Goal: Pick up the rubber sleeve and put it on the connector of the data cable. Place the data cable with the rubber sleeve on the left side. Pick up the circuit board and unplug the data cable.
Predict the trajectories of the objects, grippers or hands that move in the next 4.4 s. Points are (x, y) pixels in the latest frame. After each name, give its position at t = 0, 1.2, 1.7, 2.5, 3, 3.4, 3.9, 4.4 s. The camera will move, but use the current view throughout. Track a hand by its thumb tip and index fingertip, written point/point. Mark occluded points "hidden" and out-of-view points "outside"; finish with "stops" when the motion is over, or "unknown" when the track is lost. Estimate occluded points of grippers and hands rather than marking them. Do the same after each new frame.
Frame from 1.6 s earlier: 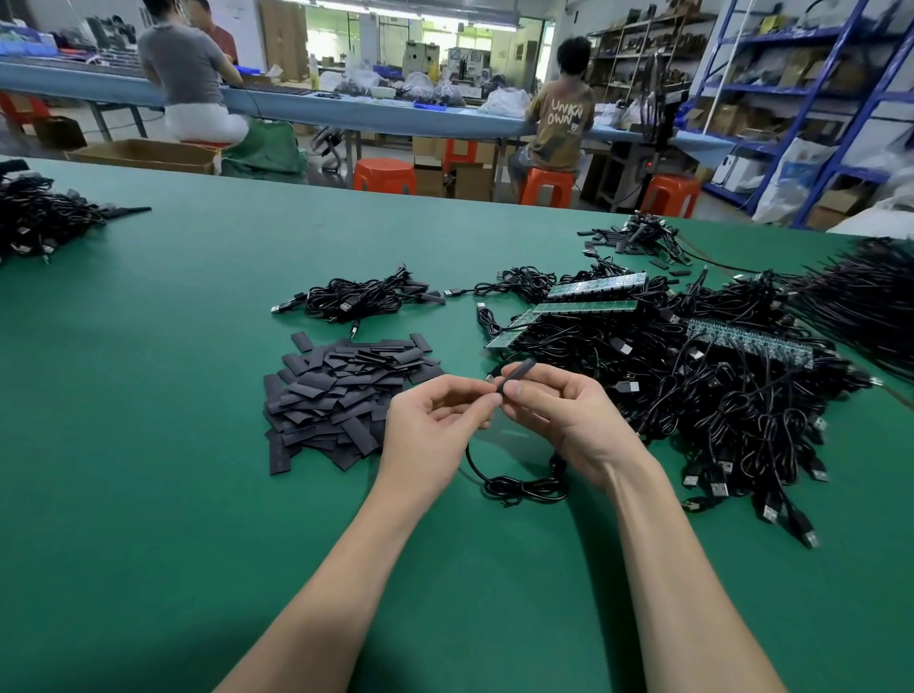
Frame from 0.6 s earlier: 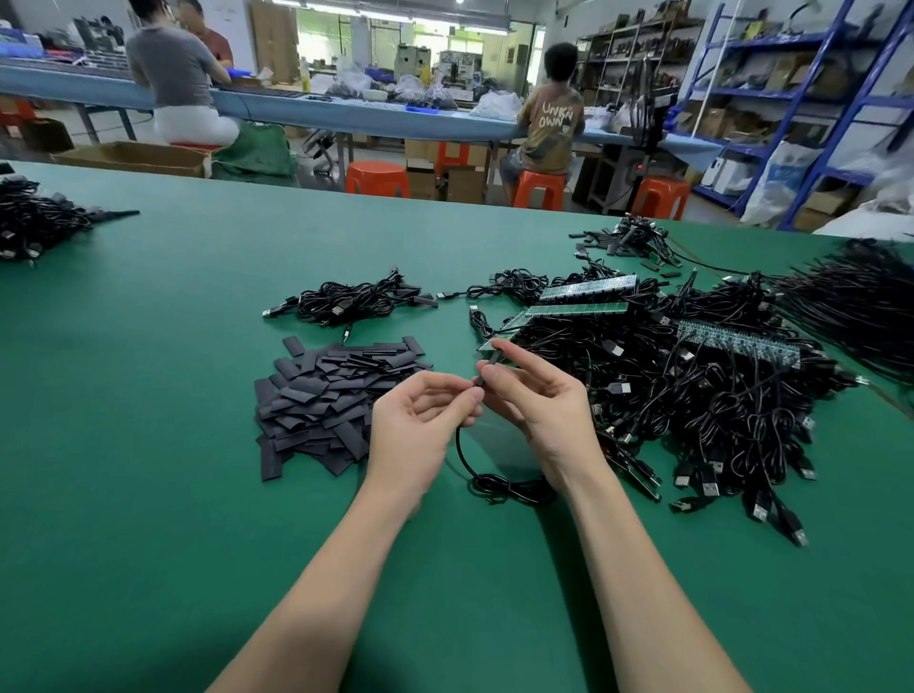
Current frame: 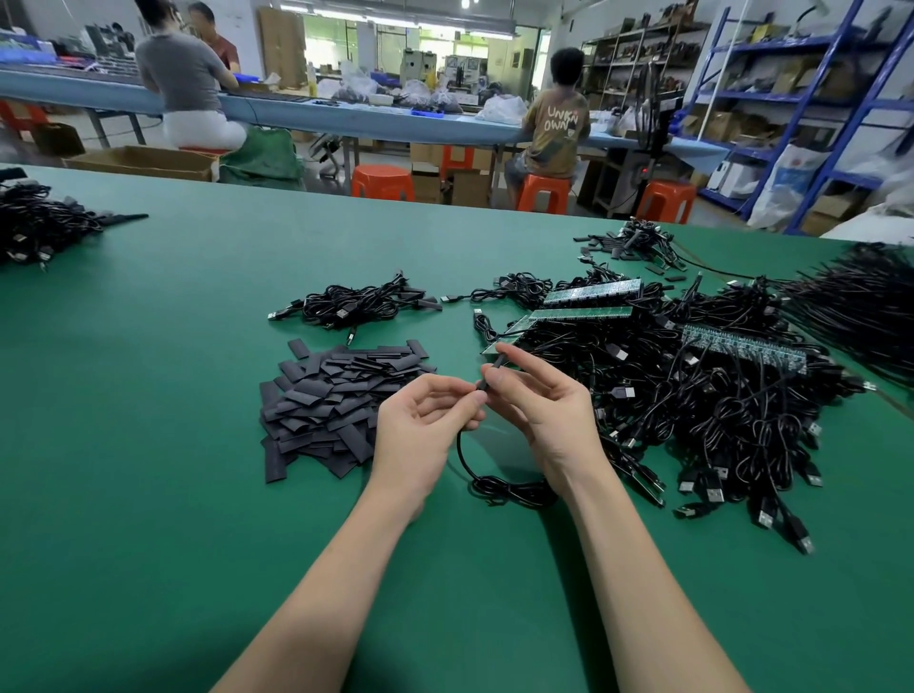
green circuit board strip with cables: (593, 291) (593, 291) (593, 291) (593, 291) (593, 291) (593, 291) (605, 290) (653, 162)
bunch of black USB cables: hidden hidden (624, 455) (581, 428) (610, 424) (602, 447) stops
left hand: (481, 399)/(472, 393) (437, 288)/(419, 254) (499, 383)/(508, 384) (528, 390)/(533, 394) (537, 417)/(535, 388) (547, 348)/(536, 319) (606, 320)/(587, 311) (666, 146)/(640, 164)
right hand: (488, 377)/(495, 350) (504, 364)/(493, 368) (500, 400)/(495, 423) (556, 390)/(555, 366) (623, 369)/(624, 348) (593, 378)/(597, 365) (591, 381)/(591, 373) (604, 370)/(601, 365)

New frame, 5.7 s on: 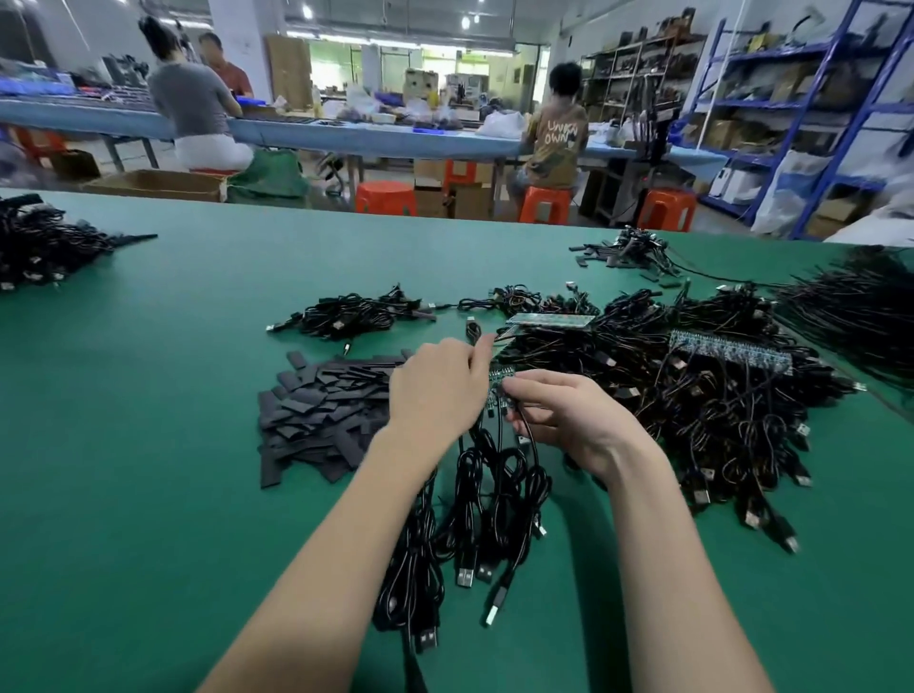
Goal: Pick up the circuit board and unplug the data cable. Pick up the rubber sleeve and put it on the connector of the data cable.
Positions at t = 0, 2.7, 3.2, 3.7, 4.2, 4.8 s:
green circuit board strip with cables: (494, 386) (396, 441) stops
coiled black USB cable: (528, 493) hidden hidden (498, 507) stops
black rubber sleeve: hidden (386, 381) (391, 379) (426, 318) (551, 343) (527, 344)
right hand: (496, 389)/(496, 386) (385, 365)/(392, 362) (393, 382)/(393, 374) (426, 328)/(435, 324) (548, 349)/(550, 339) (509, 362)/(514, 346)

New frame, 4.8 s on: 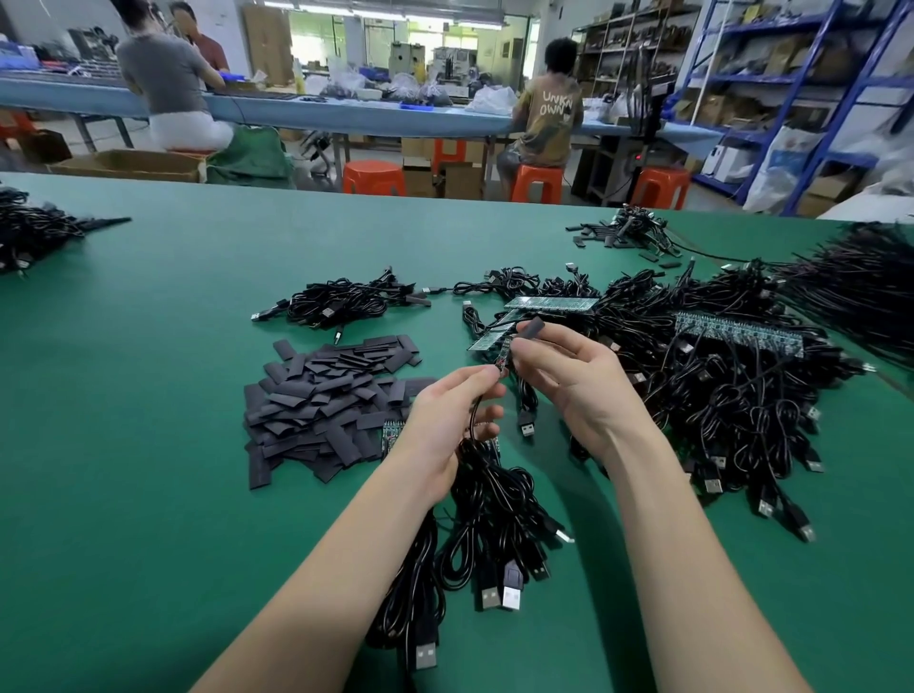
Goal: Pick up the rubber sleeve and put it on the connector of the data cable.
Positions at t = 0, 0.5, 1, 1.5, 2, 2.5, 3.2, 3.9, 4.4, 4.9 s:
coiled black USB cable: (500, 497) (501, 496) (502, 495) (503, 496) (503, 496) (503, 495) (503, 496) (505, 492) (504, 491) (519, 457)
black rubber sleeve: (531, 330) (561, 320) (554, 329) (552, 353) (540, 355) (541, 352) (530, 357) (512, 345) (507, 342) (531, 337)
left hand: (496, 371)/(505, 372) (503, 370)/(517, 374) (507, 374)/(514, 372) (506, 381)/(514, 379) (509, 376)/(498, 369) (514, 388)/(513, 384) (513, 384)/(500, 379) (506, 376)/(494, 371) (503, 376)/(491, 371) (516, 370)/(511, 374)
right hand: (512, 349)/(517, 332) (541, 333)/(544, 317) (535, 344)/(539, 331) (543, 367)/(538, 351) (524, 367)/(521, 357) (531, 361)/(523, 355) (517, 369)/(512, 371) (508, 349)/(513, 324) (504, 349)/(512, 323) (527, 333)/(538, 315)

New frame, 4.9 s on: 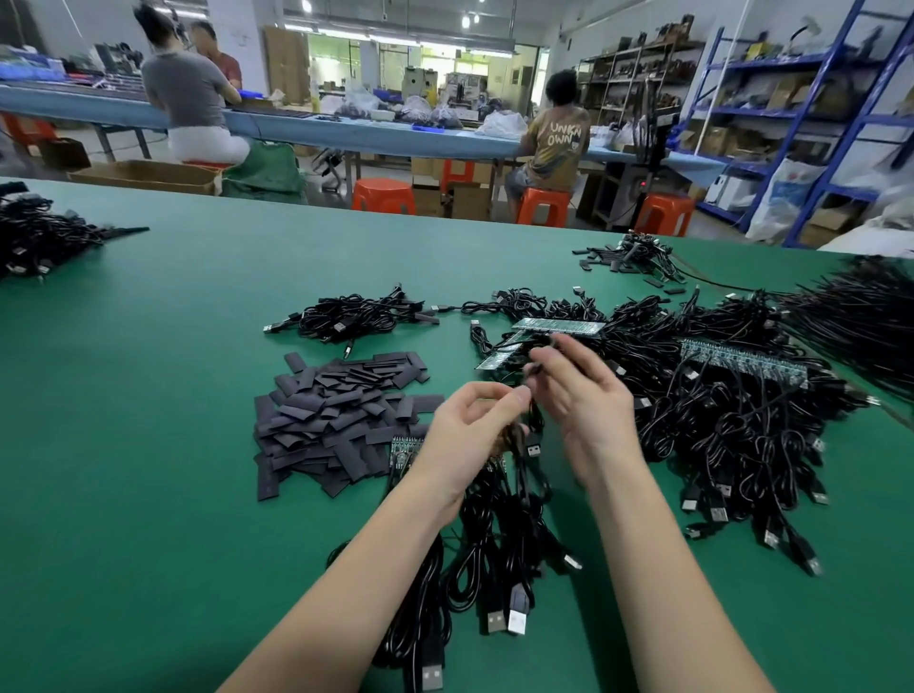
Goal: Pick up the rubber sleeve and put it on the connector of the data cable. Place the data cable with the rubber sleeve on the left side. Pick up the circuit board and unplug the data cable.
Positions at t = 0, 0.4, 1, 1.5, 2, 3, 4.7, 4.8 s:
coiled black USB cable: (526, 479) (565, 437) (433, 242) hidden hidden hidden hidden hidden
black rubber sleeve: (540, 359) (589, 348) (466, 244) hidden hidden hidden hidden hidden
coiled black USB cable: hidden hidden (523, 539) (523, 539) (523, 539) (542, 514) hidden (526, 492)
black rubber sleeve: hidden hidden hidden hidden hidden hidden (405, 372) (425, 334)
left hand: (525, 391)/(520, 395) (566, 438)/(551, 424) (426, 255)/(417, 251) (454, 326)/(444, 326) (495, 410)/(487, 424) (509, 363)/(478, 432) unknown
right hand: (536, 355)/(547, 337) (588, 344)/(598, 337) (537, 370)/(528, 372) (517, 377)/(509, 378) (517, 432)/(511, 436) (525, 405)/(523, 399) (402, 360)/(388, 360) (431, 337)/(423, 335)

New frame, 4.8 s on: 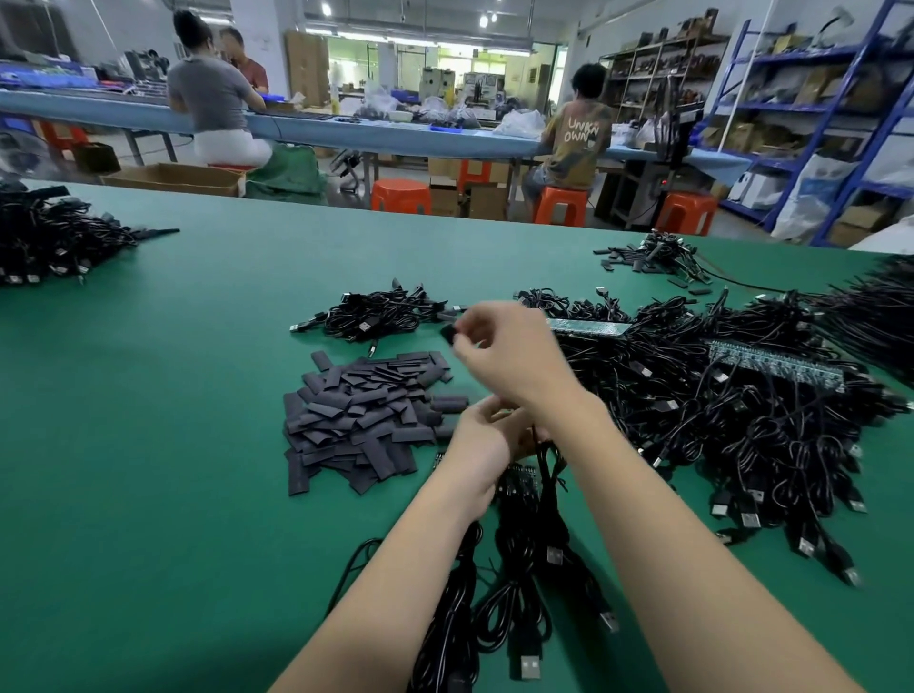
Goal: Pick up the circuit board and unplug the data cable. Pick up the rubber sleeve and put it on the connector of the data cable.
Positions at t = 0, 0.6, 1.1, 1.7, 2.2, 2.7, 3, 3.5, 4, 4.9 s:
coiled black USB cable: (550, 493) (547, 488) (546, 490) (545, 495) (545, 495) (544, 488) (545, 482) (547, 481) (546, 481) (570, 431)
black rubber sleeve: (450, 334) (569, 358) (587, 352) (594, 365) (592, 375) (579, 376) (578, 371) (569, 377) (552, 382) (602, 351)
left hand: (532, 416)/(533, 409) (544, 405)/(542, 386) (548, 408)/(559, 393) (549, 417)/(570, 402) (550, 418)/(571, 404) (547, 410)/(543, 406) (552, 409)/(546, 405) (553, 408)/(546, 396) (547, 411)/(537, 401) (567, 414)/(562, 415)
right hand: (456, 337)/(448, 335) (566, 357)/(572, 355) (581, 358)/(578, 346) (591, 371)/(586, 357) (589, 382)/(580, 369) (572, 386)/(568, 374) (572, 380)/(566, 372) (564, 379)/(557, 376) (555, 379)/(551, 355) (595, 355)/(599, 338)

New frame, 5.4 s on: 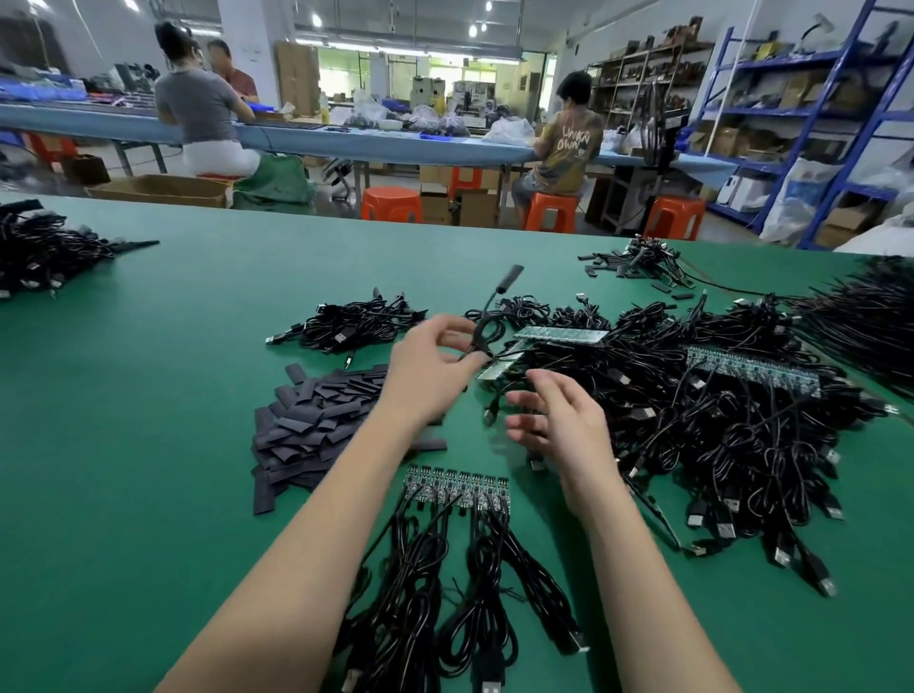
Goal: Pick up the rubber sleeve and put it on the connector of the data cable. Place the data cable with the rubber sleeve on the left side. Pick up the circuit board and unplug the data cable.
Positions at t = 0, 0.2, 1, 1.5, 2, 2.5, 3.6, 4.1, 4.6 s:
green circuit board strip with cables: (457, 489) (457, 489) (457, 489) (457, 489) (462, 494) (485, 471) (471, 494) (474, 501) hidden
coiled black USB cable: (488, 332) (429, 283) (355, 306) stops
black rubber sleeve: (510, 277) (460, 259) (384, 291) stops
coiled black USB cable: (540, 589) (540, 589) (540, 589) (540, 589) (540, 589) (523, 566) (500, 580) (493, 528) hidden
left hand: (483, 352)/(476, 331) (404, 299)/(418, 294) (513, 313)/(475, 317) (539, 331)/(536, 333) (502, 398)/(495, 439) (511, 379)/(472, 446) (493, 383)/(508, 427) (517, 423)/(515, 425) unknown
right hand: (534, 373)/(525, 374) (502, 394)/(491, 401) (502, 390)/(486, 411) (478, 425)/(474, 443) (479, 508)/(503, 485) (496, 455)/(497, 445) (550, 425)/(540, 409) (513, 382)/(519, 383) (418, 411)/(398, 401)

